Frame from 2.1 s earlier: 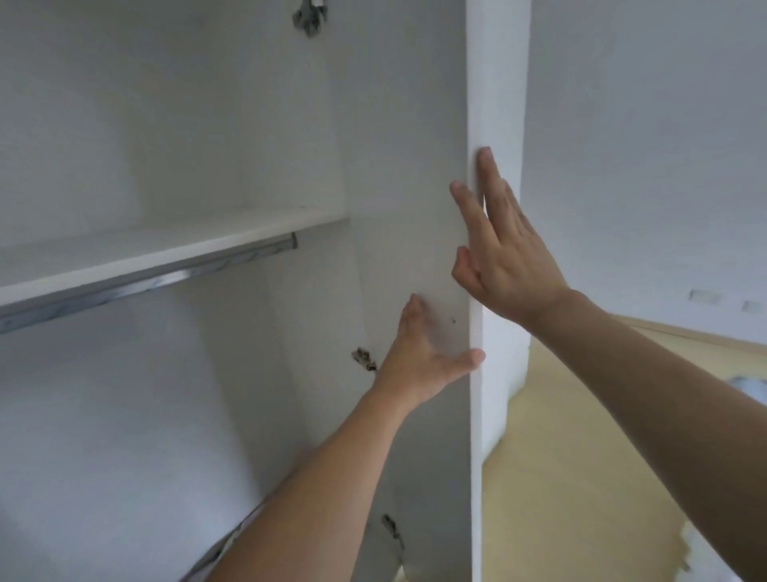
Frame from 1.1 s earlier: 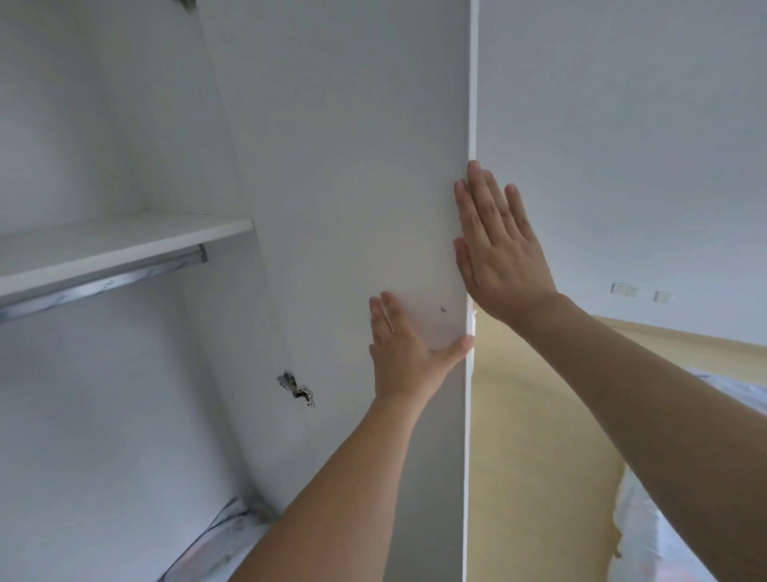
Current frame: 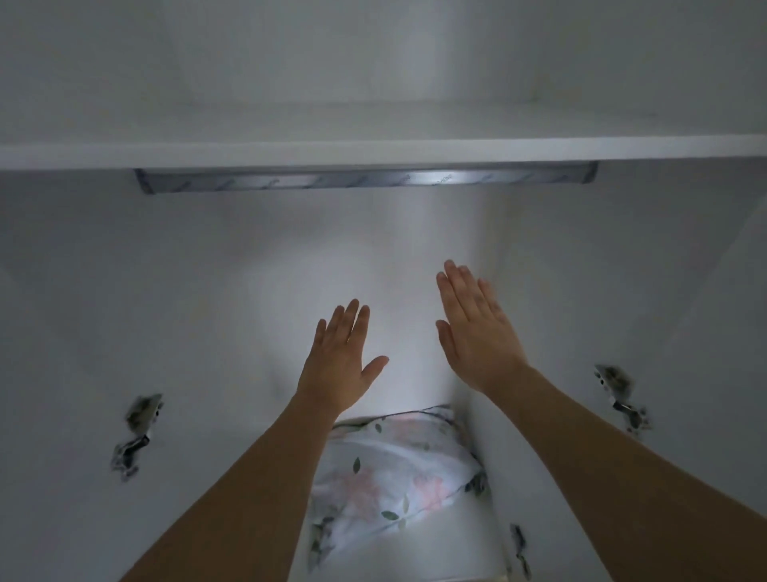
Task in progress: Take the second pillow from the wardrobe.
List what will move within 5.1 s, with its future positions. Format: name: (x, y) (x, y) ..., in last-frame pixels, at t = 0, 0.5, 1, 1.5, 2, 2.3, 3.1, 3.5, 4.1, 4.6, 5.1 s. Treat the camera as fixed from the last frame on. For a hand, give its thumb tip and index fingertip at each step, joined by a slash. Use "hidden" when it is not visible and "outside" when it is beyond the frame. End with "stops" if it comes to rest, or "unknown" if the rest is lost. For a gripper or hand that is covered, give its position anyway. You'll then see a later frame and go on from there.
white wardrobe door with black knob: (42, 432) (42, 432) (42, 432) (42, 432) (42, 432) (42, 432) (42, 432) (42, 432) (42, 432) (42, 432) outside
white floral pillow: (383, 474) (383, 474) (383, 474) (388, 472) (388, 458) (389, 463) (401, 472) (431, 401) (350, 491) outside outside
left hand: (384, 353)/(363, 307) (380, 443)/(367, 411) (385, 512)/(378, 481) (392, 518)/(376, 483) (379, 492)/(380, 466) (378, 489)/(379, 472) (369, 444)/(363, 440) (363, 372)/(368, 378) (293, 425)/(292, 437) outside unknown
right hand: (442, 318)/(447, 274) (410, 429)/(411, 404) (416, 494)/(410, 469) (408, 503)/(405, 463) (404, 494)/(405, 461) (406, 486)/(405, 463) (439, 451)/(432, 453) (441, 385)/(440, 354) (381, 420)/(377, 402) (319, 555)/(314, 505) outside

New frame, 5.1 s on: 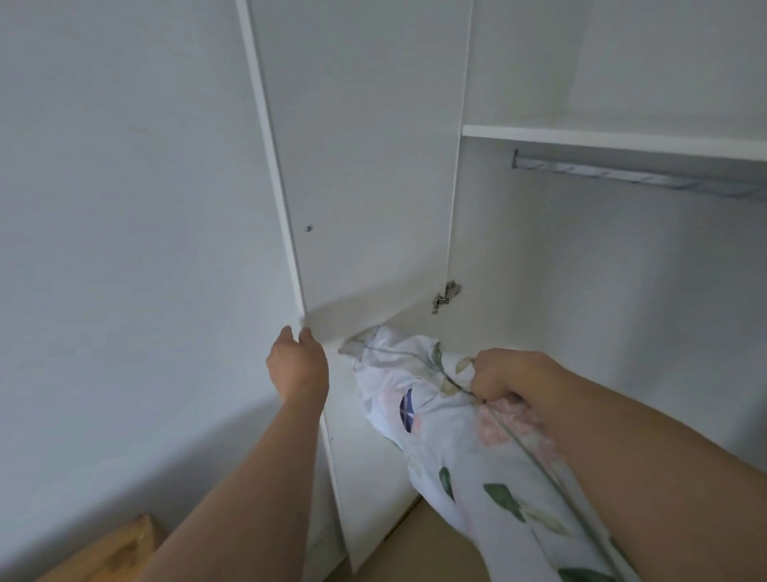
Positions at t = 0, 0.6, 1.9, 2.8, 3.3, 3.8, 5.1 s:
white wardrobe door with black knob: (369, 228) (394, 250) (553, 176) (574, 246) stops
white floral pillow: (467, 450) (519, 474) (709, 464) outside outside hidden outside
left hand: (297, 331)/(296, 342) (347, 336)/(347, 349) (646, 314)/(643, 258) (763, 451)/outside unknown
right hand: (480, 388)/(484, 387) (525, 408)/(529, 405) (715, 386)/(740, 392) outside unknown

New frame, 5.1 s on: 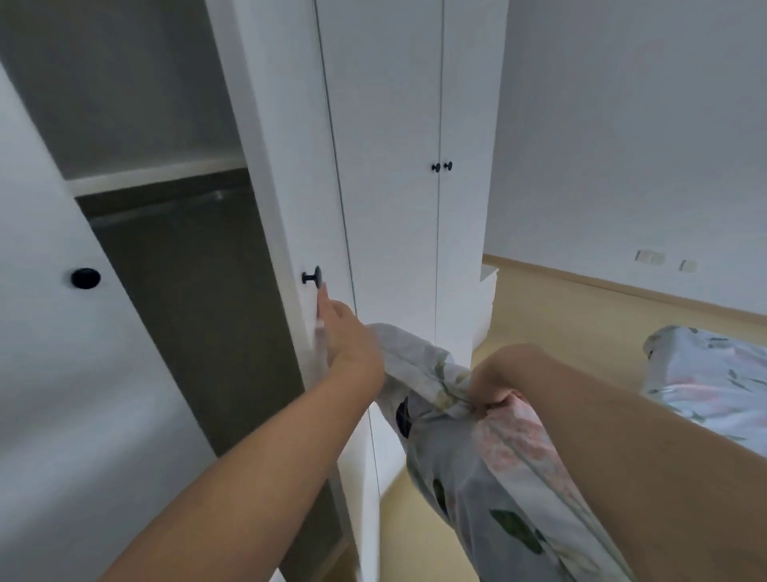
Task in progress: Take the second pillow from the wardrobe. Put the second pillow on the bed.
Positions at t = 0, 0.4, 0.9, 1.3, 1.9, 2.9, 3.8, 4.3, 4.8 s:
white wardrobe door with black knob: (306, 240) (248, 246) (242, 251) (249, 256) (249, 256) hidden hidden hidden hidden
white floral pillow: (479, 462) (420, 446) (398, 436) (409, 432) (554, 387) (727, 295) (684, 217) (673, 196) (699, 188)
left hand: (351, 358)/(345, 322) (244, 366)/(255, 313) (237, 343)/(241, 306) (293, 348)/(279, 314) (493, 330)/(498, 316) (697, 235)/(698, 233) (665, 183)/(670, 183) (662, 168)/(664, 171) (699, 163)/(700, 166)
right hand: (478, 408)/(484, 401) (426, 401)/(434, 393) (396, 398)/(416, 388) (411, 390)/(420, 374) (567, 353)/(576, 354) outside (729, 199)/(728, 196) (714, 181)/(712, 185) (736, 178)/(734, 180)

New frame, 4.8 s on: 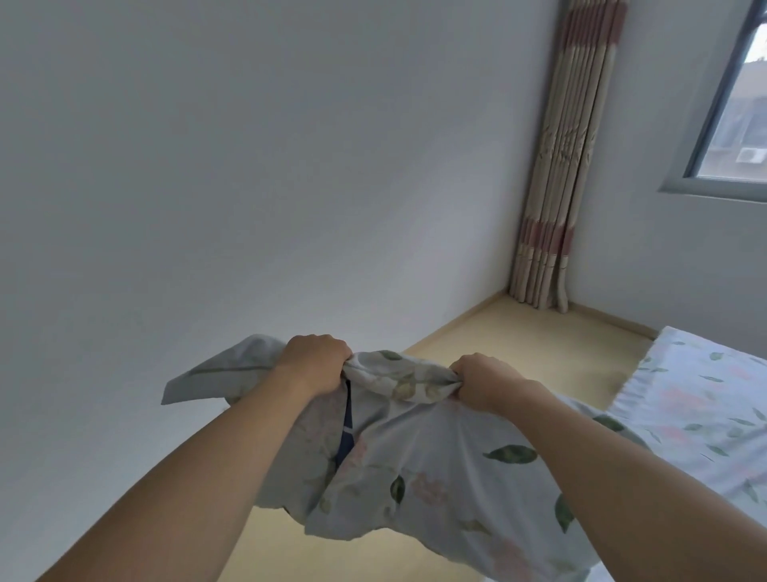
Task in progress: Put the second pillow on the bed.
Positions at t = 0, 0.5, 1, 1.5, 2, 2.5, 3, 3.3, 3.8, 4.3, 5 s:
white floral pillow: (407, 450) (399, 308) (437, 262) (507, 231) (550, 213) (612, 206) (678, 205) (730, 208) outside outside outside
left hand: (331, 363)/(339, 370) (362, 259)/(368, 265) (429, 225)/(431, 229) (499, 205)/(500, 208) (545, 189)/(546, 192) (611, 186)/(610, 187) (685, 187)/(685, 188) (748, 192)/(748, 194) outside outside outside
right hand: (456, 384)/(458, 393) (436, 285)/(435, 289) (471, 247)/(468, 250) (538, 221)/(535, 221) (577, 201)/(577, 205) (643, 196)/(640, 199) (713, 198)/(707, 199) (763, 205)/(757, 204) outside outside outside

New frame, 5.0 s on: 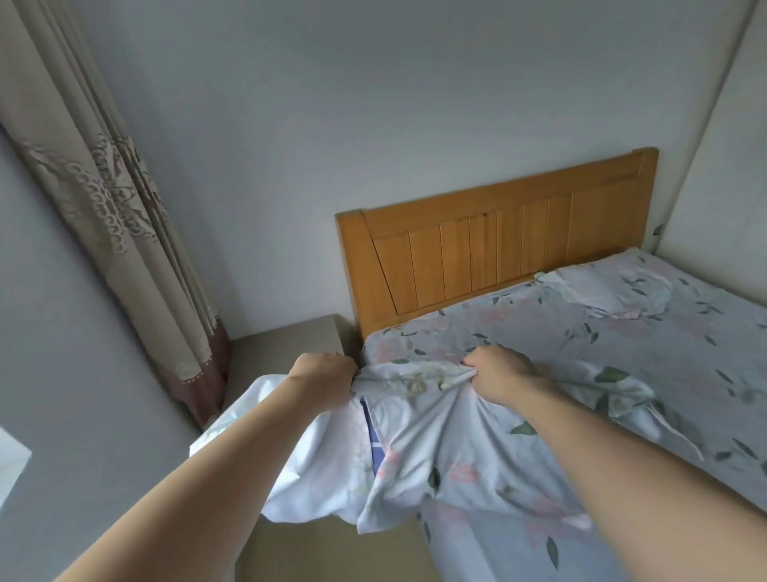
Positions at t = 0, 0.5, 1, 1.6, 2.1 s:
white floral pillow: (425, 438) (425, 325) (444, 292) (447, 281) (453, 338)
left hand: (354, 382)/(351, 377) (377, 290)/(377, 296) (400, 272)/(403, 275) (427, 291)/(427, 295) (446, 382)/(444, 386)
right hand: (490, 375)/(483, 383) (467, 292)/(465, 296) (478, 277)/(471, 281) (481, 288)/(474, 280) (496, 364)/(491, 353)

